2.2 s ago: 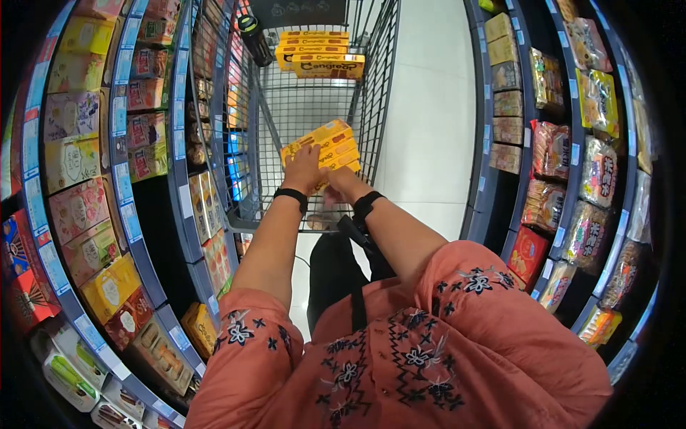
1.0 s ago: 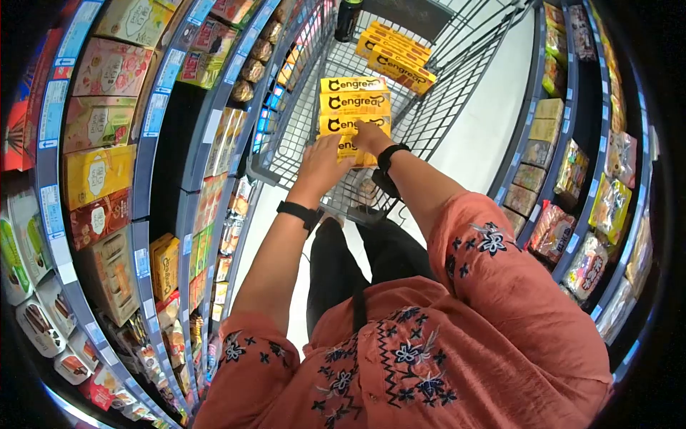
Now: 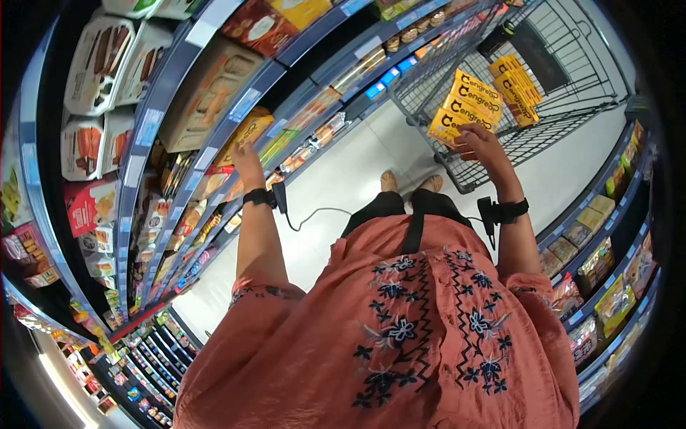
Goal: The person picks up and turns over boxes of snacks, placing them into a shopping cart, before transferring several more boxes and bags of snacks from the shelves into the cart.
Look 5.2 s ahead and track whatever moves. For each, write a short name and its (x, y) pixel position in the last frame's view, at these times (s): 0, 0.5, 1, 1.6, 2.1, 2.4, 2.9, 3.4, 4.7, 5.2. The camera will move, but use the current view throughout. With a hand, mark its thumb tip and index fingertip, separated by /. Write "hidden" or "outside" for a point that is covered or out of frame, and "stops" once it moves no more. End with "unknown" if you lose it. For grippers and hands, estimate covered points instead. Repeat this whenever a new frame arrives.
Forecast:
pair of yellow Cengreap boxes: (245, 133) (251, 129) (246, 140) (360, 118) (493, 99) (510, 123) (528, 126) (513, 125) (499, 130) (489, 147)
left hand: (249, 140)/(237, 142) (254, 133)/(243, 134) (255, 149)/(239, 134) (343, 139)/(330, 109) (499, 97)/(480, 79) (510, 101)/(501, 103) (502, 126)/(497, 129) (479, 127)/(473, 116) (457, 106)/(457, 101) (450, 110)/(437, 106)
right hand: (465, 131)/(458, 130) (447, 139)/(442, 139) (429, 143)/(425, 143) (415, 132)/(414, 122) (547, 158)/(540, 151) (552, 131)/(528, 123) (547, 127)/(532, 116) (552, 130)/(534, 123) (544, 121)/(526, 118) (520, 140)/(507, 140)

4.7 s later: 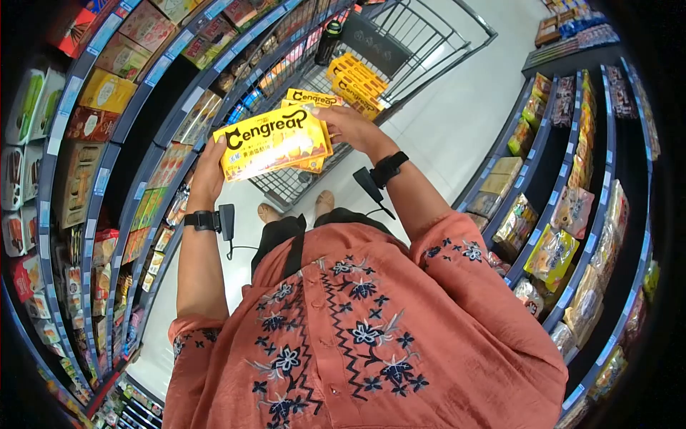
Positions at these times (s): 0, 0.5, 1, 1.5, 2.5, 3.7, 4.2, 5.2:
pair of yellow Cengreap boxes: (273, 142) (270, 162) (279, 138) (279, 155) (276, 165) (299, 172) stops
grey wire shopping cart: (348, 91) (348, 91) (348, 91) (348, 91) (348, 91) (332, 102) (306, 130) (261, 163)
left hand: (223, 138)/(232, 130) (217, 144)/(221, 141) (182, 205)/(190, 201) (186, 245)/(190, 240) (202, 250)/(205, 248) (113, 260)/(100, 256) (113, 265)/(98, 260) (100, 265)/(97, 264)
right hand: (316, 110)/(312, 115) (298, 142)/(298, 146) (296, 133)/(294, 134) (292, 150)/(297, 149) (269, 178)/(281, 183) (270, 205)/(272, 191) (243, 229)/(245, 220) (213, 262)/(223, 248)

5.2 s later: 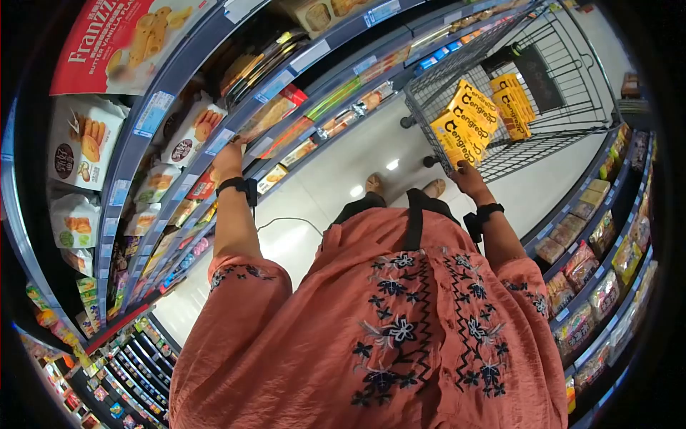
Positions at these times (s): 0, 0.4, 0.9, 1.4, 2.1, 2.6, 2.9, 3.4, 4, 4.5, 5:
red and white biscuit bag: (272, 113) (272, 114) (275, 109) (277, 108) (284, 110) (289, 108) (312, 121) (369, 130) (388, 127) (416, 117) (434, 111)
grey wire shopping cart: (508, 102) (496, 100) (494, 101) (495, 100) (495, 101) (496, 101) (498, 103) (505, 110) stops
left hand: (241, 138)/(229, 137) (234, 139)/(225, 138) (243, 136)/(230, 132) (250, 131)/(238, 125) (267, 141)/(250, 120) (275, 139)/(258, 117) (288, 145)/(272, 127) (320, 142)/(327, 134) (329, 119)/(341, 124) (361, 101)/(368, 106) (382, 92)/(386, 97)
right hand: (450, 173)/(459, 163) (438, 171)/(443, 166) (434, 170)/(439, 165) (434, 170)/(439, 166) (435, 169)/(440, 166) (435, 169)/(438, 168) (436, 162)/(439, 159) (416, 113)/(397, 115) (430, 121)/(417, 115) (456, 119)/(444, 110) (472, 119)/(460, 109)

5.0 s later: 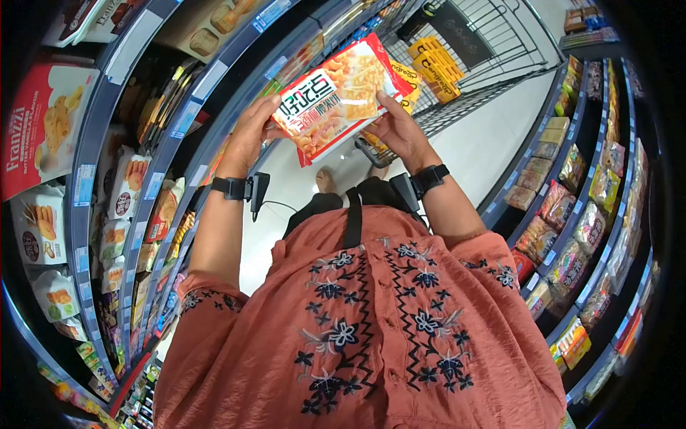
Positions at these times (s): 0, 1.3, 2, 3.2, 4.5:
red and white biscuit bag: (338, 99) (372, 82) (369, 53) (356, 65) (356, 65)
left hand: (277, 97)/(287, 99) (353, 74)/(340, 76) (364, 62)/(351, 48) (200, 127)/(189, 138) (182, 144)/(179, 141)
right hand: (382, 94)/(370, 87) (417, 97)/(404, 103) (432, 106)/(423, 108) (390, 133)/(393, 130) (351, 136)/(353, 135)

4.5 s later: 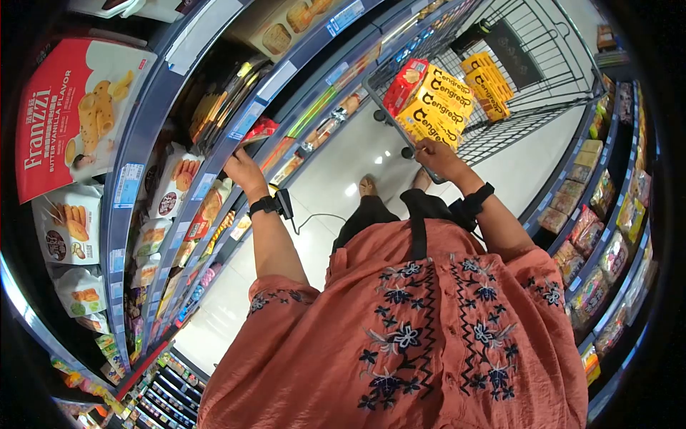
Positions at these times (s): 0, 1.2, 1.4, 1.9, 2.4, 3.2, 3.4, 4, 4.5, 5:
red and white biscuit bag: (256, 133) (396, 137) (412, 138) (425, 129) (436, 102) (428, 63) (428, 63) (427, 68) (427, 67) (431, 62)
left hand: (237, 145)/(233, 141) (371, 110)/(359, 93) (377, 120)/(367, 114) (402, 122)/(392, 119) (419, 96)/(411, 93) (419, 62)/(403, 43) (419, 63)/(409, 43) (412, 64)/(406, 48) (415, 75)/(406, 54) (419, 67)/(411, 47)
right hand: (416, 154)/(417, 153) (438, 134)/(428, 122) (463, 128)/(448, 127) (475, 116)/(457, 115) (484, 127)/(469, 128) (494, 138)/(478, 143) (493, 139)/(479, 142) (491, 132)/(474, 136) (490, 131)/(475, 136) (486, 131)/(472, 136)

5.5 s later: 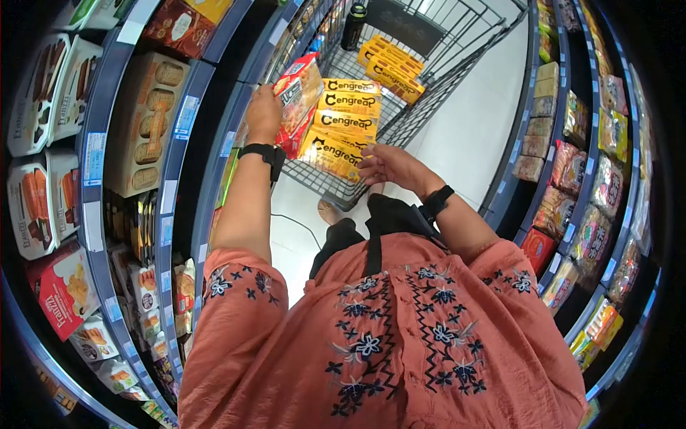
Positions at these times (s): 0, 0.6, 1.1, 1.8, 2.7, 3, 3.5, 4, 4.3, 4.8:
red and white biscuit bag: (297, 100) (298, 129) (284, 133) (279, 130) stops
red and white biscuit bag: hidden hidden hidden hidden hidden hidden hidden (195, 208) (198, 220) (226, 234)
left hand: (277, 96)/(269, 93) (264, 138)/(263, 142) (248, 143)/(244, 152) (199, 225)/(203, 226) (187, 203)/(180, 202) (188, 199)/(181, 197) (188, 196)/(182, 195) (204, 217)/(205, 222) (219, 235)/(217, 240) (244, 256)/(235, 256)
right hand: (370, 148)/(362, 155) (364, 140)/(357, 148) (351, 141)/(345, 146) (289, 148)/(287, 142) (297, 155)/(301, 142) (293, 159)/(298, 148) (301, 161)/(305, 153) (269, 172)/(271, 169) (227, 209)/(236, 194) (232, 229)/(237, 213)

